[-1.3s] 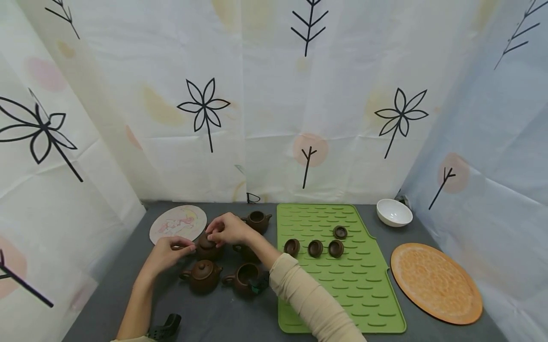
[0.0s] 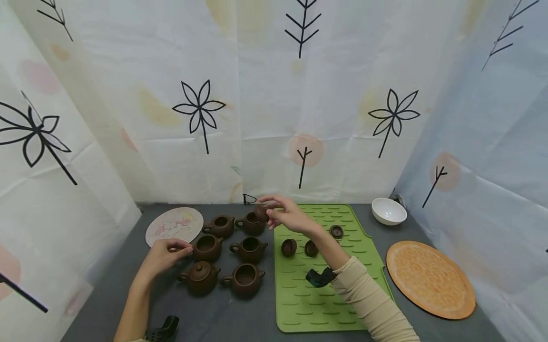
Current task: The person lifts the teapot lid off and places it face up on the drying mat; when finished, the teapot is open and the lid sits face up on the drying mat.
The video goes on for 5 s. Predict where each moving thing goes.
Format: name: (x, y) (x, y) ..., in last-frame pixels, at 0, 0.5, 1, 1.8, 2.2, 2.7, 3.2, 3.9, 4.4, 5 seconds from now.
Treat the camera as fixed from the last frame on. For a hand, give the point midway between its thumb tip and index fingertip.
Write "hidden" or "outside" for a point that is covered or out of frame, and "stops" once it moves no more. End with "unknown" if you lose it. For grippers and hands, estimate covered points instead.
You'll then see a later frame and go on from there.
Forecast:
brown clay teapot lid: (262, 214) (289, 210) (308, 209) (314, 222) stops
left hand: (189, 252) (189, 252) (189, 251) (189, 252) (188, 252) (189, 251) (189, 251) (186, 252) (180, 265) (182, 275)
right hand: (262, 207) (289, 206) (305, 209) (313, 220) (312, 223) (309, 222) (310, 220) (301, 212) (268, 219) (220, 243)

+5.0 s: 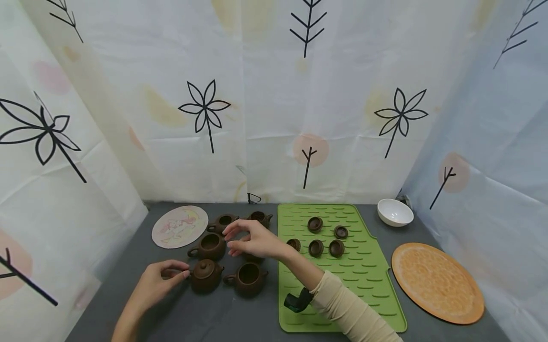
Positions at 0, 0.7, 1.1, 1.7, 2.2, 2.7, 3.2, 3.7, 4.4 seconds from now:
brown clay teapot lid: (204, 269) (202, 270) (203, 271) (205, 264) (229, 249) (261, 223) (286, 214) (293, 220) (292, 226)
right hand: (224, 242) (198, 268) (198, 269) (203, 264) (229, 248) (261, 220) (281, 213) (291, 218) (289, 223)

